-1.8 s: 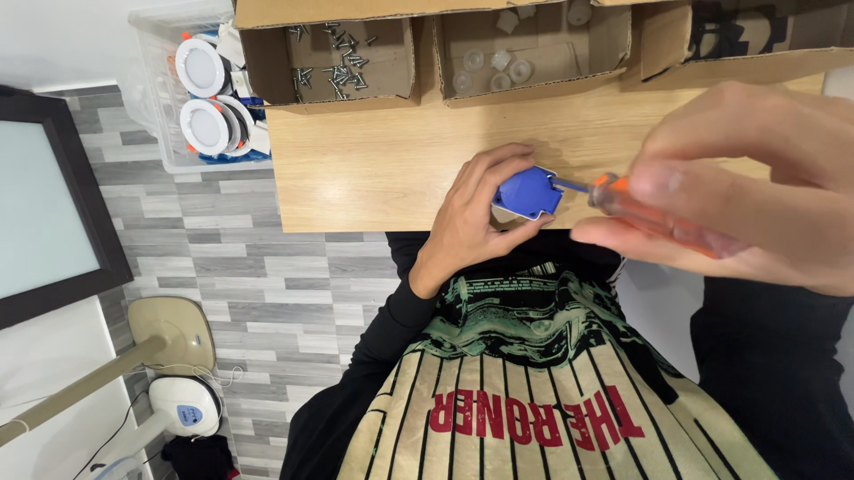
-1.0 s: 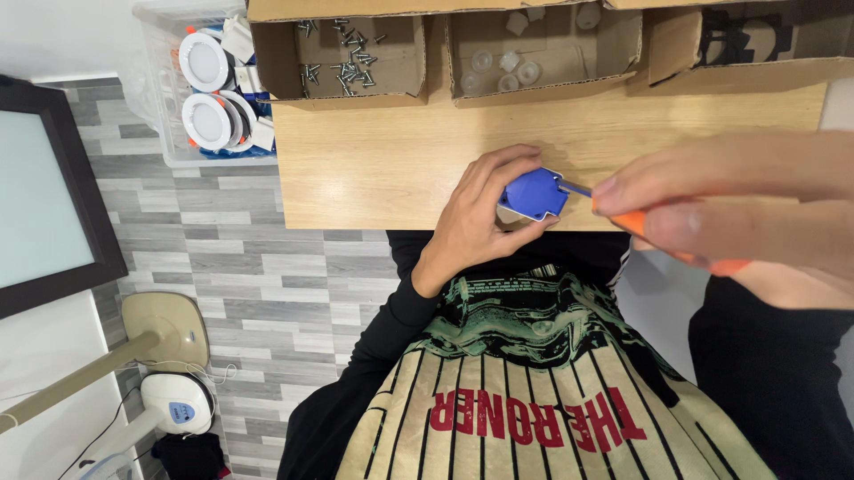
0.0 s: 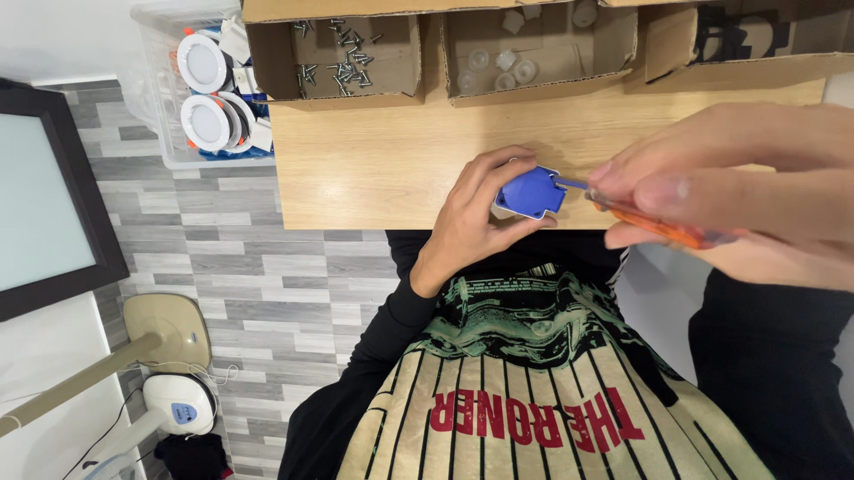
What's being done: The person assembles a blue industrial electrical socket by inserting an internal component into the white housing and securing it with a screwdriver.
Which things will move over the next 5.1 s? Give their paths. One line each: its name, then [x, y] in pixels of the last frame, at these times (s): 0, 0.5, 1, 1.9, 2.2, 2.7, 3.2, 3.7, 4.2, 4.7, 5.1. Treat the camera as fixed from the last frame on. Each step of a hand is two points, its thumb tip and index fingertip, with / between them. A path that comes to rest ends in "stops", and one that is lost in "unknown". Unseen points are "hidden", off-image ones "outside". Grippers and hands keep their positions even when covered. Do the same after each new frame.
orange-handled screwdriver: [630, 211] [619, 184] [642, 128] [451, 67] [579, 125] [632, 188] [638, 236] [663, 295] [685, 314] [746, 303] [758, 244]
small metal screw: hidden hidden hidden [320, 55] [362, 105] [424, 189] [459, 237] [489, 290] [511, 315] [532, 292] [557, 236]
left hand: [555, 228]/[533, 160] [560, 219]/[523, 162] [557, 214]/[525, 158] [551, 225]/[512, 143] [467, 187]/[455, 139] [419, 207]/[421, 165] [453, 241]/[455, 230] [490, 286]/[488, 285] [514, 312]/[510, 312] [517, 336]/[501, 280] [516, 242]/[501, 177]
right hand: [656, 215]/[607, 203] [653, 206]/[612, 168] [719, 134]/[709, 94] [503, 87]/[535, 55] [673, 142]/[738, 119] [743, 199]/[796, 183] [739, 253]/[804, 245] [755, 318]/[822, 308] [760, 336]/outside outside outside

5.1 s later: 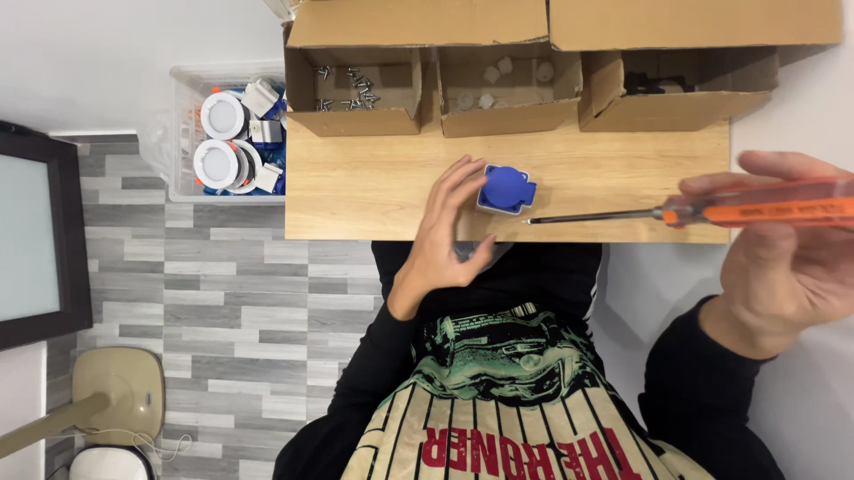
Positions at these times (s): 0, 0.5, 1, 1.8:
orange-handled screwdriver: [681, 212] [630, 175] [595, 144] [582, 162]
small metal screw: [530, 221] [516, 197] [515, 192] [528, 220]
left hand: [496, 243]/[483, 181] [497, 223]/[497, 165] [510, 232]/[508, 174] [520, 228]/[507, 171]
right hand: [774, 220]/[769, 184] [683, 185]/[763, 99] [578, 156]/[664, 57] [600, 166]/[606, 80]

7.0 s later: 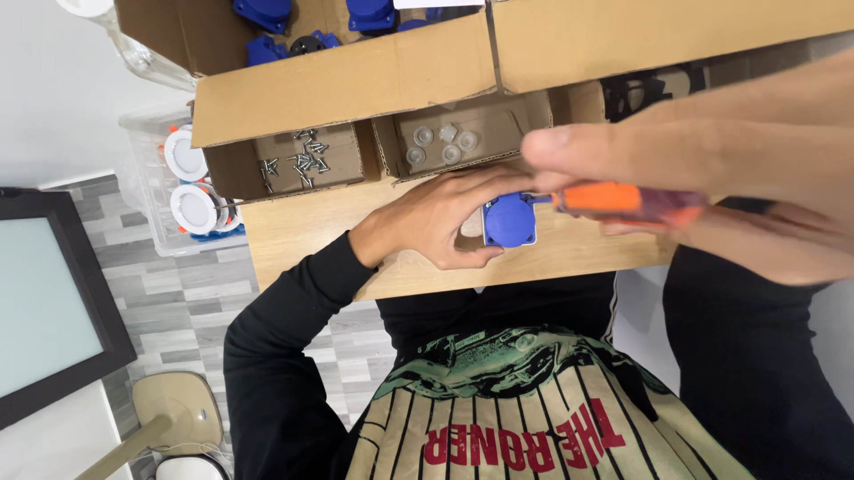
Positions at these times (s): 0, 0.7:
orange-handled screwdriver: [594, 199] [549, 203]
right hand: [519, 148]/[647, 238] [590, 193]/[482, 174]

